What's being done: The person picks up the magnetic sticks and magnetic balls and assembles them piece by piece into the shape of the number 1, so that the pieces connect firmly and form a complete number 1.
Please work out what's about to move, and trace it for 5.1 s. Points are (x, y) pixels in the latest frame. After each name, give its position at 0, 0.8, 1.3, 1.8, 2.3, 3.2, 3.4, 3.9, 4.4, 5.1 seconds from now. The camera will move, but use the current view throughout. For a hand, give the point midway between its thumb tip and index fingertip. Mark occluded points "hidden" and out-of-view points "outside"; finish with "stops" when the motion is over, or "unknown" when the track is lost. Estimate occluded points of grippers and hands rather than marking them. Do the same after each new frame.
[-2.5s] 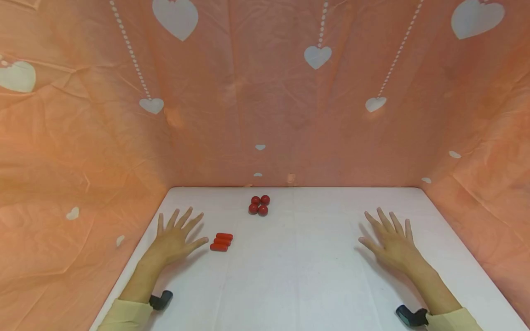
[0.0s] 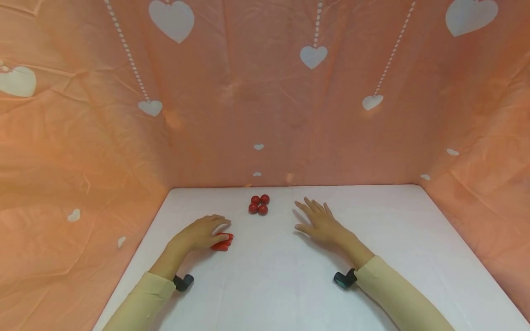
red magnetic stick: (226, 236) (226, 236) (228, 236) (231, 234) (239, 233) (251, 237) (253, 238) (257, 239) (261, 242) (271, 248)
left hand: (225, 231) (224, 235) (224, 237) (227, 236) (236, 235) (249, 239) (251, 239) (254, 243) (259, 246) (269, 253)
right hand: (293, 214) (278, 212) (272, 212) (268, 211) (266, 211) (263, 211) (262, 211) (261, 210) (260, 211) (265, 213)

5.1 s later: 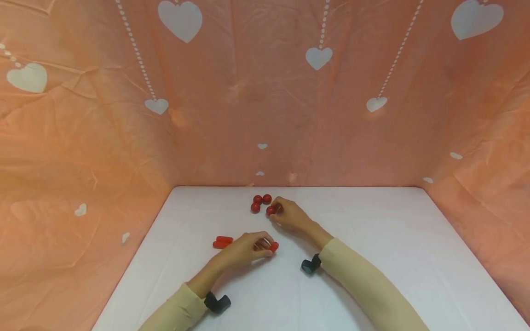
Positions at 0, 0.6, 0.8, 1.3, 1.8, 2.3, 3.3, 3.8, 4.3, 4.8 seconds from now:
red magnetic stick: (272, 247) (281, 245) (283, 245) (287, 246) (289, 245) (289, 245) (288, 244) stops
red magnetic ball: (271, 211) (281, 209) (285, 209) (289, 213) (292, 218) (292, 221) stops
left hand: (270, 252) (279, 251) (281, 249) (285, 248) (286, 247) (286, 246) (286, 245) (285, 243) (285, 243) (277, 236)
right hand: (267, 213) (278, 209) (281, 210) (286, 214) (288, 220) (288, 222) (286, 226) stops

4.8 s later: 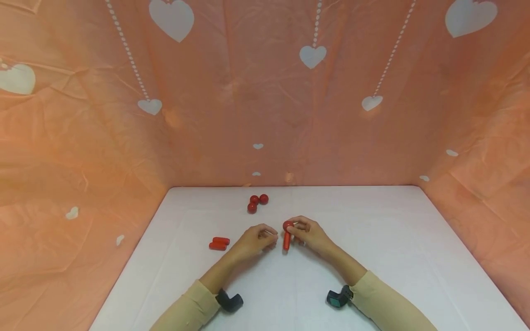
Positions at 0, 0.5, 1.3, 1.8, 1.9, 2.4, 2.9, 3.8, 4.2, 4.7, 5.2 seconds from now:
red magnetic ball: (252, 208) (252, 208) (252, 207) (252, 206) (252, 206) (253, 207) (252, 208) (248, 209) (250, 212) (254, 217) (260, 224)
left hand: (274, 237) (257, 218) (250, 207) (250, 207) (250, 207) (250, 207) (249, 207) (246, 210) (247, 211) (252, 217) (258, 226)

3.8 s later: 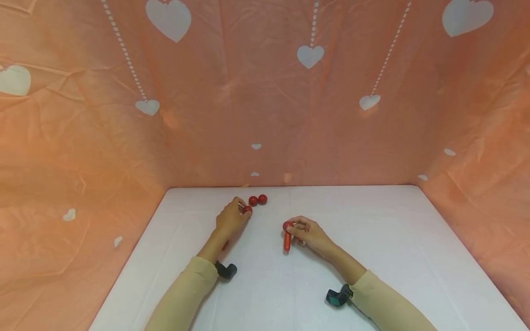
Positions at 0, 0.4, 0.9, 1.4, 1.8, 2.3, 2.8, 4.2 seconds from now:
red magnetic ball: (247, 210) (248, 213) (253, 217) (259, 225) (262, 232) (267, 239) (272, 244) (282, 250)
left hand: (245, 210) (246, 212) (250, 217) (257, 226) (260, 233) (265, 242) (270, 247) (279, 252)

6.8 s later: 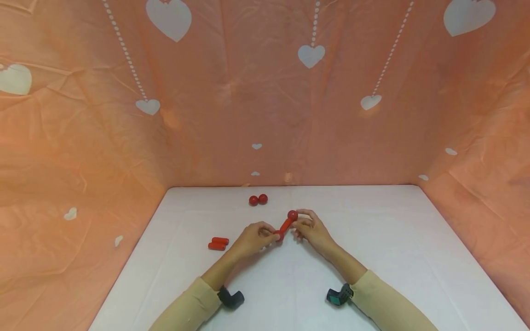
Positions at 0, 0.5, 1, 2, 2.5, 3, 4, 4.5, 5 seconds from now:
red magnetic stick: (286, 226) (285, 224) (287, 224) (290, 219) stops
red magnetic ball: (278, 235) (278, 233) (282, 231) (285, 227) stops
left hand: (274, 236) (275, 232) (276, 230) (278, 228) (269, 229) (254, 228) (228, 232) (221, 236) (218, 239)
right hand: (292, 218) (286, 223) stops

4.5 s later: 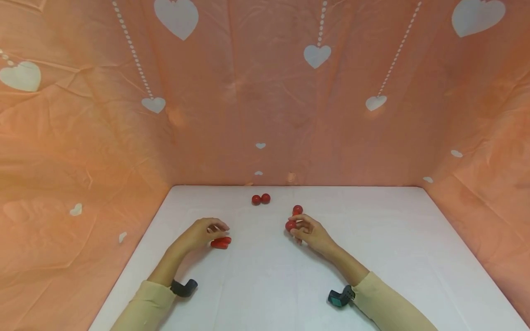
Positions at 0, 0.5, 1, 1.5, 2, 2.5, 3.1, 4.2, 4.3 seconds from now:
red magnetic stick: (223, 240) (223, 240) (223, 240) (224, 239) (228, 235) (234, 234) (242, 235) (255, 234) (255, 233)
left hand: (223, 235) (221, 238) (220, 239) (220, 239) (224, 237) (231, 236) (238, 237) (252, 237) (253, 237)

